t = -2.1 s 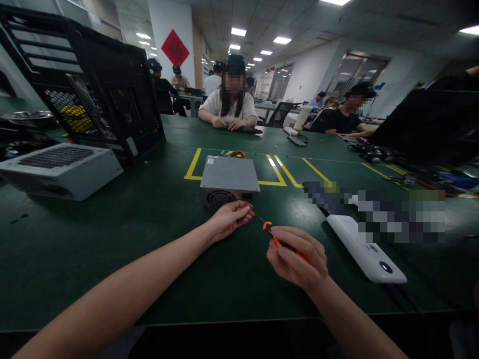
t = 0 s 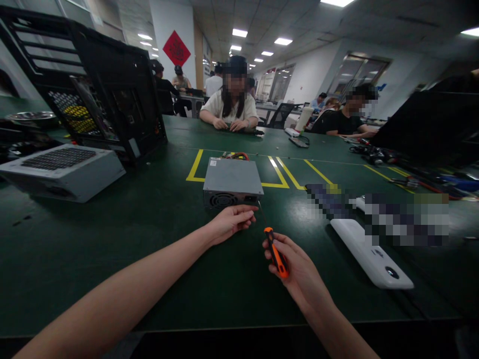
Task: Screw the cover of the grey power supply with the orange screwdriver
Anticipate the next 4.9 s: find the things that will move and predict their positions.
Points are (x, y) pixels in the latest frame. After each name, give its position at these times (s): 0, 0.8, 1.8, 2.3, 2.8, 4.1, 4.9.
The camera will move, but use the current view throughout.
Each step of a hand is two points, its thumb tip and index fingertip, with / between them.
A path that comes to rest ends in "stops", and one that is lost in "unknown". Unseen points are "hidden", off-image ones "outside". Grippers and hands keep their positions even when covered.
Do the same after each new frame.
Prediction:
orange and black screwdriver: (273, 245) (289, 216) (276, 218) (280, 226) (277, 226) (273, 221) (276, 220)
left hand: (254, 214)/(259, 209) (239, 210)/(246, 191) (218, 202)/(231, 187) (219, 202)/(230, 187) (218, 203)/(231, 187) (219, 203)/(231, 187) (229, 216)/(244, 206)
right hand: (275, 239)/(269, 237) (282, 219)/(288, 209) (267, 215)/(278, 203) (277, 228)/(282, 233) (275, 226)/(277, 233) (268, 229)/(272, 230) (273, 227)/(276, 224)

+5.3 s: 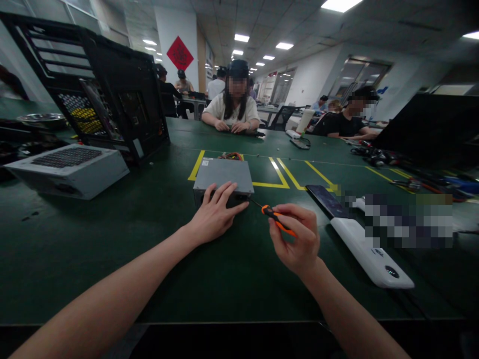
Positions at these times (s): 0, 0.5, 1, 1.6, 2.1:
right hand: (273, 222)/(274, 218) (265, 230)/(266, 226) (271, 230)/(275, 224) stops

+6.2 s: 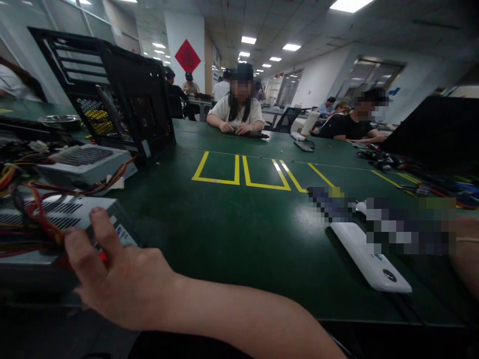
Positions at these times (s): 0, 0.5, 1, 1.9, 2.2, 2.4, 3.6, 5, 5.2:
grey power supply with coloured wires: (60, 237) (123, 238) (249, 216) (241, 182) stops
orange and black screwdriver: (84, 259) (194, 277) (241, 232) (270, 203) (271, 214) (271, 215) (278, 207) (292, 203) (291, 203)
right hand: (65, 288)/(73, 233) (164, 298)/(173, 241) unknown

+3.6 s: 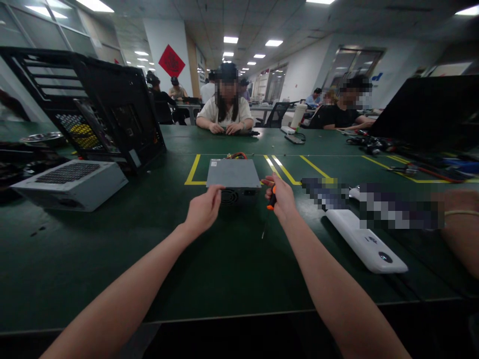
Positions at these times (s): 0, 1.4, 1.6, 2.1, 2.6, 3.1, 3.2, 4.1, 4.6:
orange and black screwdriver: (272, 202) (282, 197) (281, 197) (272, 199) (272, 197) (259, 210) (257, 212) (242, 222) (229, 231)
left hand: (219, 193)/(222, 188) (219, 222)/(225, 221) (221, 233)/(226, 227) (220, 228)/(219, 223) (228, 223)/(227, 222) (234, 231)/(235, 229) (236, 233)/(236, 231) (232, 229)/(230, 233) (221, 212)/(225, 208)
right hand: (272, 172)/(268, 179) (299, 167)/(292, 179) (291, 169)/(283, 181) (276, 168)/(266, 184) (283, 166)/(275, 185) (271, 181)/(269, 205) (269, 183)/(266, 208) (244, 210)/(239, 232) (223, 241)/(220, 231)

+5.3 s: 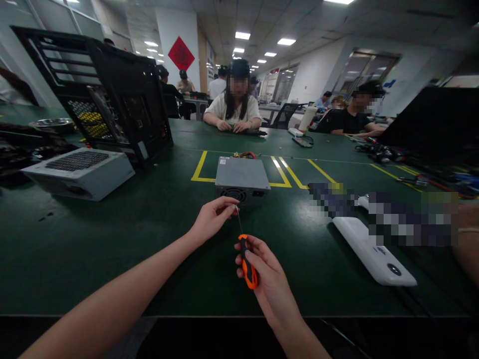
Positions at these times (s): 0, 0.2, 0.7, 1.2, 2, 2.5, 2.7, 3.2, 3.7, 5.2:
orange and black screwdriver: (246, 254) (248, 252) (257, 235) (257, 234) (243, 256) (245, 259) (243, 260) (246, 264) (259, 242) (274, 219)
right hand: (246, 248)/(245, 237) (248, 246)/(248, 235) (256, 231)/(258, 223) (256, 231)/(258, 222) (243, 250)/(241, 240) (246, 251)/(243, 244) (244, 251)/(242, 244) (245, 255)/(244, 247) (258, 233)/(259, 229) (276, 221)/(286, 215)

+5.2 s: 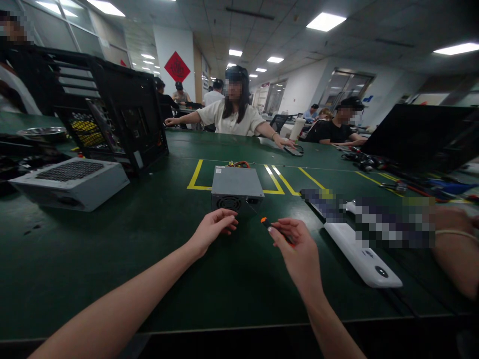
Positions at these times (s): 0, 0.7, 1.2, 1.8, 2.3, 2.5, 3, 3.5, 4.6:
orange and black screwdriver: (269, 226) (263, 222) (266, 221) (268, 217) (266, 223) (265, 222) (265, 219) (267, 217) (269, 217)
right hand: (271, 228)/(279, 222) (263, 234)/(258, 234) (266, 231)/(267, 224) (267, 229)/(267, 224) (265, 234)/(263, 230) (264, 234)/(264, 229) (264, 233)/(262, 229) (268, 231)/(266, 225) (269, 228)/(271, 220)

